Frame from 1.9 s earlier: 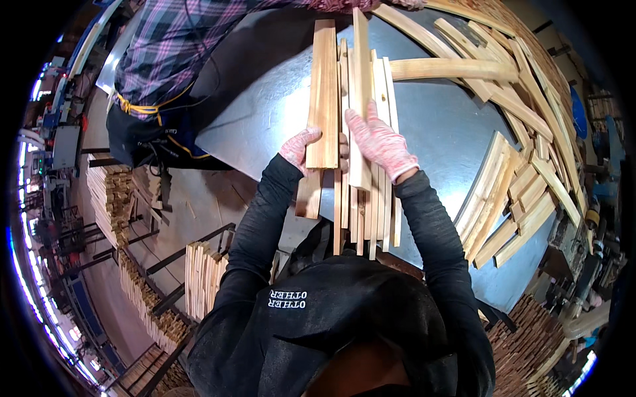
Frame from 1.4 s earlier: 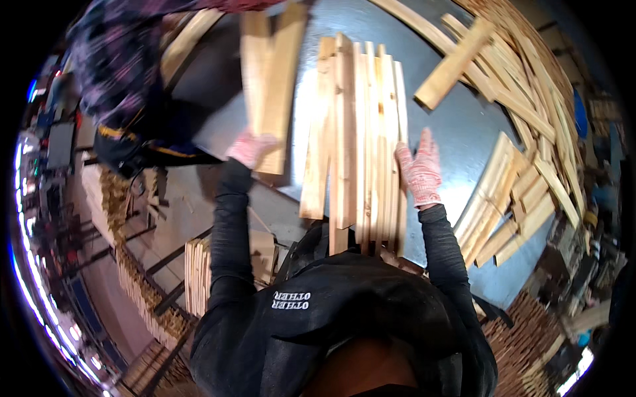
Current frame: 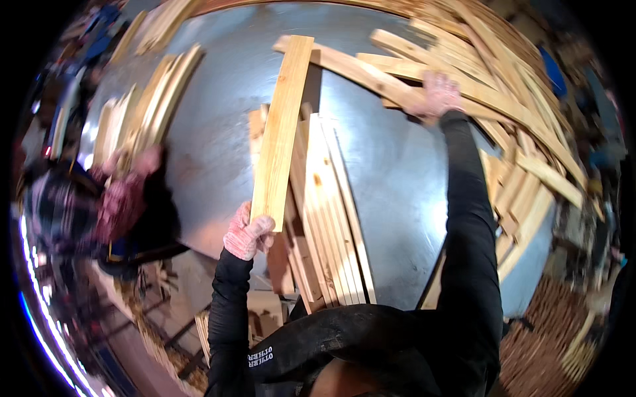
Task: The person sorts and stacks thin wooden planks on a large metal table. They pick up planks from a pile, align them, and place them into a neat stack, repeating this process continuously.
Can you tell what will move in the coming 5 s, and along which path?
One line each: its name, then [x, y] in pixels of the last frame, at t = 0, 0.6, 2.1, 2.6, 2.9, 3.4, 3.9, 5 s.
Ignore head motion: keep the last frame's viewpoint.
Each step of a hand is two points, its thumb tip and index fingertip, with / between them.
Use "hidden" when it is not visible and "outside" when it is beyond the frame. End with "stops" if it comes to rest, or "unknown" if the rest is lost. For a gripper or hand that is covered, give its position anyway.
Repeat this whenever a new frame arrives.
large bundle of wooden planks: [326, 208] [326, 208] [327, 218] [324, 221] [315, 214] [270, 30] [272, 207] [197, 235]
wide wooden plank: [281, 129] [241, 197] [242, 195] [209, 208] [209, 208] [209, 208] [209, 208] [183, 158]
thin wooden plank: [358, 71] [372, 129] [363, 198] hidden hidden hidden hidden hidden
left hand: [266, 220]/[270, 208] [261, 272]/[253, 262] [256, 251]/[237, 245] [322, 219]/[294, 199] [328, 189]/[300, 169] [147, 76]/[174, 32] [280, 201]/[270, 185] [208, 190]/[184, 175]
right hand: [414, 110]/[427, 71] [396, 201]/[394, 192] [367, 239]/[377, 219] [360, 182]/[371, 166] [358, 180]/[363, 167] [357, 24]/[363, 20] [323, 222]/[343, 185] [292, 255]/[302, 231]

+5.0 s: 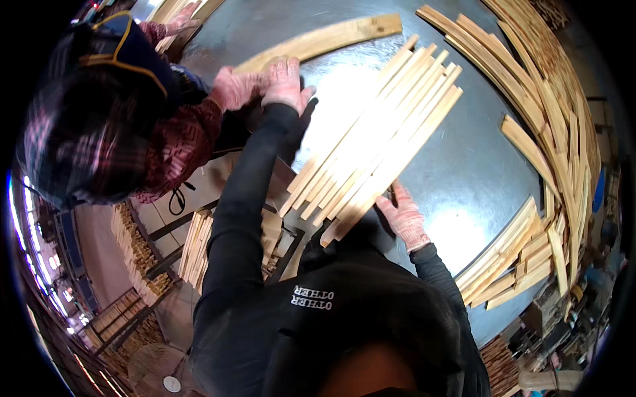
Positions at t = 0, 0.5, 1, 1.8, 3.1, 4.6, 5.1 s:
large bundle of wooden planks: [376, 139] [399, 120] [524, 169] [524, 169] [524, 169] [524, 169] hidden
small bundle of wooden planks: hidden hidden hidden [492, 182] [397, 117] [371, 93] [383, 99]
thin wooden plank: hidden hidden hidden hidden hidden [479, 103] [446, 101]
left hand: [313, 88]/[294, 59] [325, 107]/[315, 92] [351, 157]/[353, 175] [481, 206]/[483, 177] [379, 159]/[374, 149] [357, 169]/[323, 137] [366, 124]/[390, 133]
right hand: [377, 198]/[390, 180] [377, 191]/[389, 170] [485, 199]/[506, 207] [452, 295]/[472, 297] [444, 296]/[470, 302] [445, 172]/[483, 162] [424, 141]/[444, 113]

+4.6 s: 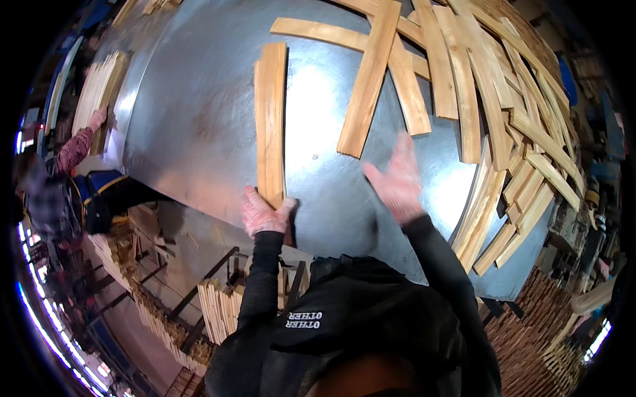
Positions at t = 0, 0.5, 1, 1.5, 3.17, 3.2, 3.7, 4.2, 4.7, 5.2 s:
small bundle of wooden planks: [270, 129] [269, 136] [277, 131] [272, 141] [212, 108] [210, 109] [261, 89] [186, 105] [191, 103] [189, 107]
thin wooden plank: [370, 79] [326, 103] [283, 130] hidden hidden hidden hidden hidden hidden hidden
thin wooden plank: hidden [367, 40] [352, 33] [366, 109] [270, 139] stops
short wooden plank: hidden hidden hidden hidden [354, 24] [350, 26] [271, 91] [199, 104] hidden hidden
left hand: [290, 202]/[249, 188] [263, 167]/[295, 160] [289, 189]/[294, 182] [278, 189]/[274, 178] [213, 143]/[219, 134] [214, 141]/[219, 132] [274, 129]/[273, 122] [198, 152]/[190, 145] [203, 163]/[179, 154] [201, 169]/[176, 158]
right hand: [367, 167]/[405, 136] [328, 151]/[340, 111] [327, 93]/[350, 60] [391, 213]/[395, 186] [350, 45]/[352, 36] [351, 39]/[342, 39] [268, 162]/[282, 135] [409, 99]/[432, 79] [430, 43]/[451, 45] [449, 36]/[453, 33]

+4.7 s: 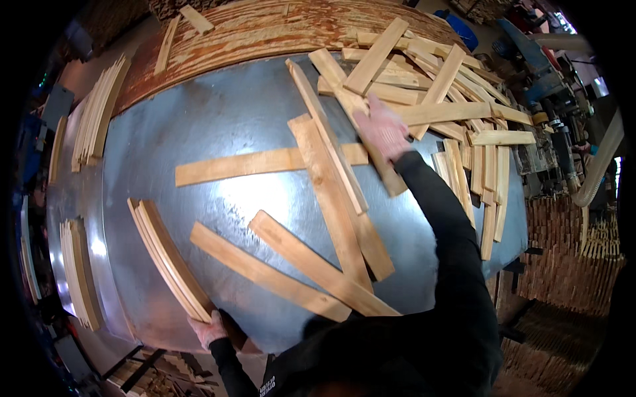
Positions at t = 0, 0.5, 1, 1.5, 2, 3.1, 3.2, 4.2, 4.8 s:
small bundle of wooden planks: [171, 263] [171, 264] [168, 273] [142, 257] [109, 143] [107, 180] stops
short wooden plank: [376, 56] [369, 50] [179, 234] [152, 249] hidden hidden hidden hidden hidden
long wooden plank: [268, 161] [268, 161] [268, 161] [268, 161] [268, 161] [242, 163] [218, 161] [223, 215] [204, 226]
left hand: [215, 313]/[187, 312] [215, 318]/[187, 317] [208, 301]/[188, 303] [191, 303]/[163, 304] [114, 154]/[101, 159] [236, 220]/[236, 214] [219, 214]/[216, 209] [259, 248]/[260, 241] [250, 237]/[238, 229]
right hand: [355, 113]/[371, 99] [363, 87]/[364, 80] [230, 309]/[220, 289] [274, 275]/[259, 265] [232, 188]/[219, 157] [285, 101]/[290, 91] [288, 138]/[309, 113] [237, 198]/[240, 172] [262, 253]/[256, 209]

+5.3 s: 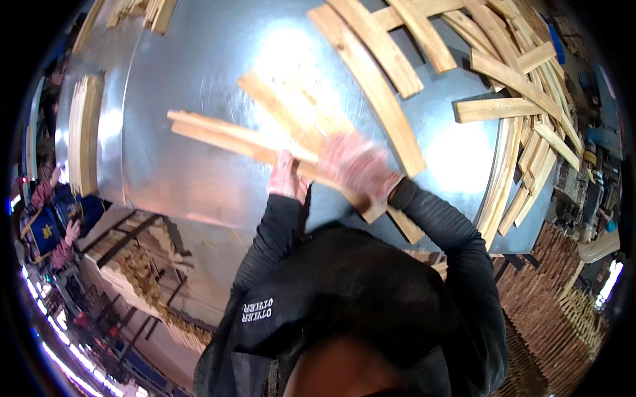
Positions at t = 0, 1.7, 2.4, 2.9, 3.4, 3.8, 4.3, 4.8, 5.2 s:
bundle of long wooden planks: hidden [223, 162] [249, 132] [261, 138] [261, 138] [261, 138] [242, 123] [230, 135] [227, 132]
dark-streaked wooden plank: [373, 84] [321, 174] hidden hidden hidden hidden hidden hidden hidden
wide wooden plank: hidden hidden [295, 138] [222, 44] outside stops
thin wooden plank: hidden hidden [301, 71] [301, 71] [307, 24] [314, 20] [253, 87] hidden hidden
thin wooden plank: hidden hidden [393, 14] [393, 14] [393, 14] [393, 14] [373, 9] [259, 127] hidden
left hand: [286, 153]/[290, 146] [233, 173]/[222, 168] [254, 163]/[216, 148] [256, 112]/[263, 122] [172, 43]/[163, 51] [199, 56]/[189, 49] [281, 141]/[249, 109] [236, 146]/[199, 141] [259, 170]/[212, 150]
right hand: [327, 162]/[333, 123] [350, 216]/[337, 194] [310, 154]/[298, 155] [265, 86]/[290, 60] [310, 88]/[326, 66] [304, 78]/[330, 47] [373, 63]/[395, 32] [284, 203]/[297, 162] [327, 119]/[348, 91]

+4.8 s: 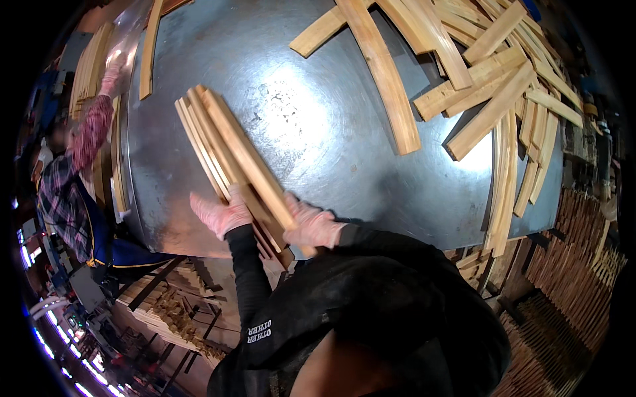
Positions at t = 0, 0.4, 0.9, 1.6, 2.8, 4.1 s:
bundle of long wooden planks: [234, 174] [231, 171] [225, 165] [181, 139] stops
thin wooden plank: [383, 69] [383, 69] [249, 150] hidden hidden hidden
small bundle of wooden planks: hidden hidden hidden outside [311, 128] [289, 125]
wide wooden plank: hidden hidden hidden hidden [371, 45] [298, 129]
left hand: [236, 185]/[201, 187] [263, 203]/[216, 193] [261, 207]/[216, 199] [281, 14]/[252, 2] [335, 172]/[332, 166] [328, 178]/[312, 174]
right hand: [291, 230]/[297, 189] [313, 143]/[326, 111] [276, 191]/[276, 173] [334, 45]/[346, 18] [344, 123]/[379, 96] [331, 218]/[333, 175]

